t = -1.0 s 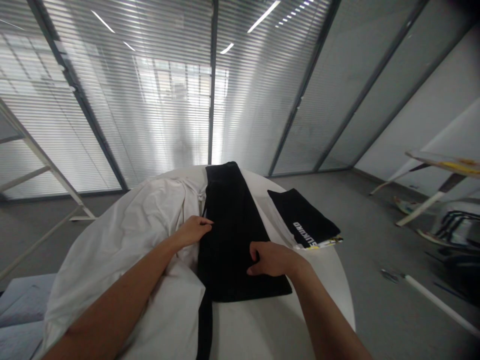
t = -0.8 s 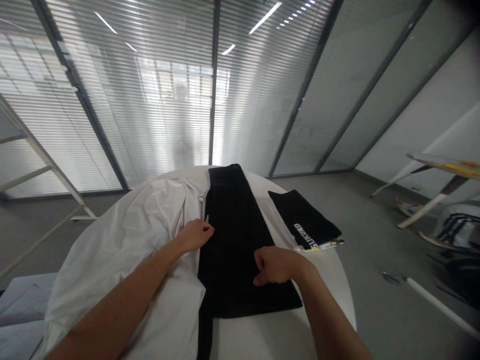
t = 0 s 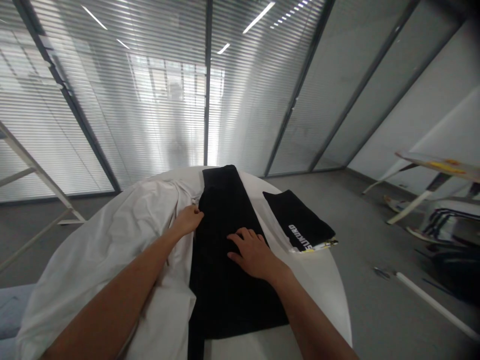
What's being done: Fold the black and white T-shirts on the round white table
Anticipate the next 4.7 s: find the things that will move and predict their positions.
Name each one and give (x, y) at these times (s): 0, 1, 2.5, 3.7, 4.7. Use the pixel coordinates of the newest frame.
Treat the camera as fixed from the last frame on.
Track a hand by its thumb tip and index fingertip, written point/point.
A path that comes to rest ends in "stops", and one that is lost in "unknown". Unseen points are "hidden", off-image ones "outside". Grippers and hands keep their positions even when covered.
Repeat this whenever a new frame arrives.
plain black T-shirt: (227, 250) (228, 263) (233, 280) (233, 264) (231, 257)
left hand: (201, 214)/(201, 219) (204, 232)/(197, 239) (212, 231)/(196, 241) (209, 205)/(206, 202) (208, 188)/(206, 184)
right hand: (231, 255)/(227, 238) (240, 265)/(230, 245) (235, 253)/(227, 242) (246, 201)/(248, 195) (250, 189)/(250, 185)

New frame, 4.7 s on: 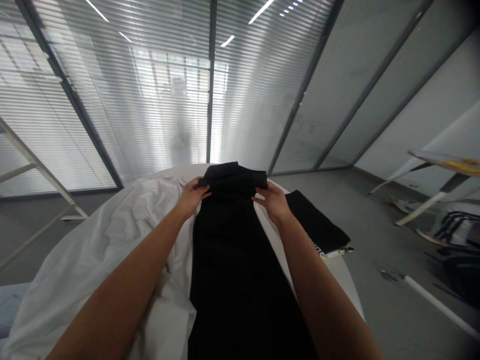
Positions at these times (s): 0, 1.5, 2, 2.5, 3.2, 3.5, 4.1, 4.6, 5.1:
plain black T-shirt: (236, 265) (237, 276) (237, 277) (237, 277) (239, 276) (239, 277) (237, 274) (239, 270) (238, 266)
left hand: (211, 188)/(209, 183) (208, 206)/(214, 197) (211, 204)/(207, 196) (212, 203)/(203, 199) (212, 204)/(208, 203) (212, 201)/(207, 198) (211, 193)/(206, 188) (204, 193)/(201, 186) (202, 198)/(204, 191)
right hand: (256, 190)/(257, 185) (258, 217)/(251, 216) (234, 210)/(235, 197) (236, 224)/(238, 203) (253, 206)/(252, 199) (251, 206)/(252, 200) (249, 200)/(248, 201) (253, 192)/(253, 191) (258, 198)/(257, 194)

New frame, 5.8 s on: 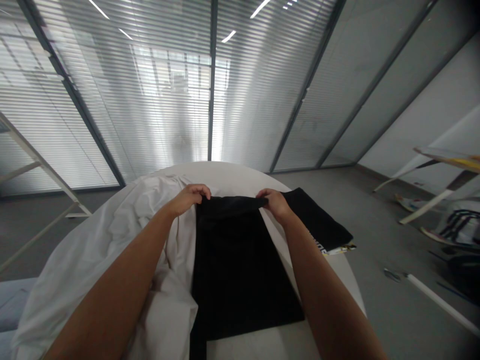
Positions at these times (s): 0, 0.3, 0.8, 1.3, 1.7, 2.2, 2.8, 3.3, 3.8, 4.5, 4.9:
plain black T-shirt: (240, 266) (240, 266) (240, 267) (238, 268) (238, 268) (240, 269) (237, 257) (234, 228) (234, 227) (239, 242) (239, 243)
left hand: (203, 202)/(208, 199) (202, 194)/(201, 196) (210, 201)/(205, 199) (224, 210)/(219, 199) (219, 200)/(216, 201) (209, 204)/(206, 208) (208, 198)/(209, 196) (212, 187)/(211, 183) (211, 203)/(215, 196) (214, 245)/(224, 238) (222, 233)/(221, 215)
right hand: (263, 199)/(260, 196) (253, 199)/(249, 196) (237, 203)/(240, 195) unknown

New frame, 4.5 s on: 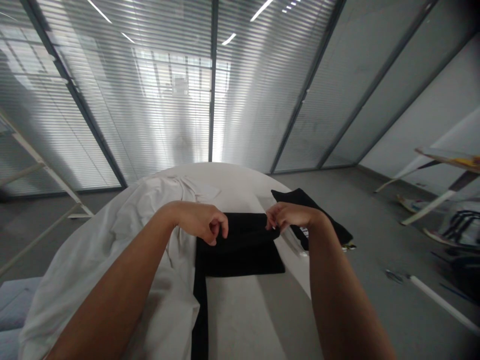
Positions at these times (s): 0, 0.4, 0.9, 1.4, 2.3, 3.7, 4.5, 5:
plain black T-shirt: (240, 242) (240, 243) (236, 236) (228, 217) (233, 231) (230, 248) (232, 251) (235, 269)
left hand: (215, 244)/(225, 238) (223, 233)/(222, 216) (215, 227)/(218, 212) (214, 207)/(216, 188) (232, 217)/(230, 205) (203, 203)/(204, 196) stops
right hand: (277, 226)/(275, 227) (253, 221)/(256, 225) (254, 210)/(258, 216) (252, 217)/(253, 202) (254, 228)/(251, 216) (235, 223)/(246, 225) (235, 216)/(234, 218) (242, 239)/(238, 235)

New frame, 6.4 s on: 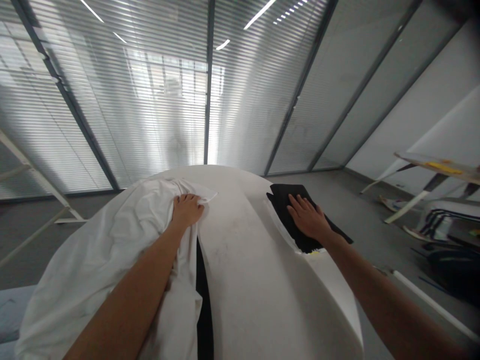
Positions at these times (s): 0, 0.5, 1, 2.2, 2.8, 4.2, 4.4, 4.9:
white T-shirt: (120, 255) (120, 255) (120, 255) (136, 282) (128, 263) (151, 276) (153, 276) (157, 280)
left hand: (200, 205)/(201, 198) (199, 206)/(201, 199) (200, 206)/(202, 198) (160, 201)/(160, 198) (189, 222)/(187, 222) unknown
right hand: (290, 208)/(291, 196) (242, 218)/(241, 208) (223, 230)/(224, 217) unknown

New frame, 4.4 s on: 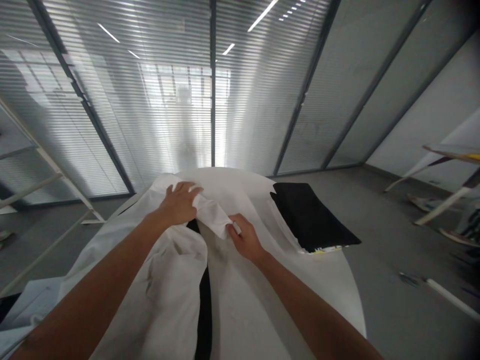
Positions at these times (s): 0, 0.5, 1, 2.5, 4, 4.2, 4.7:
white T-shirt: (159, 268) (160, 270) (168, 266) (158, 275) hidden (165, 240) (173, 232)
left hand: (192, 208)/(202, 191) (213, 195)/(213, 198) (229, 154)/(233, 159) (198, 228)/(184, 208) (178, 261)/(184, 228) (181, 305)/(183, 275) (160, 199)/(155, 210)
right hand: (230, 225)/(224, 222) (233, 220)/(235, 209) (223, 230)/(236, 201) (262, 204)/(260, 200) unknown

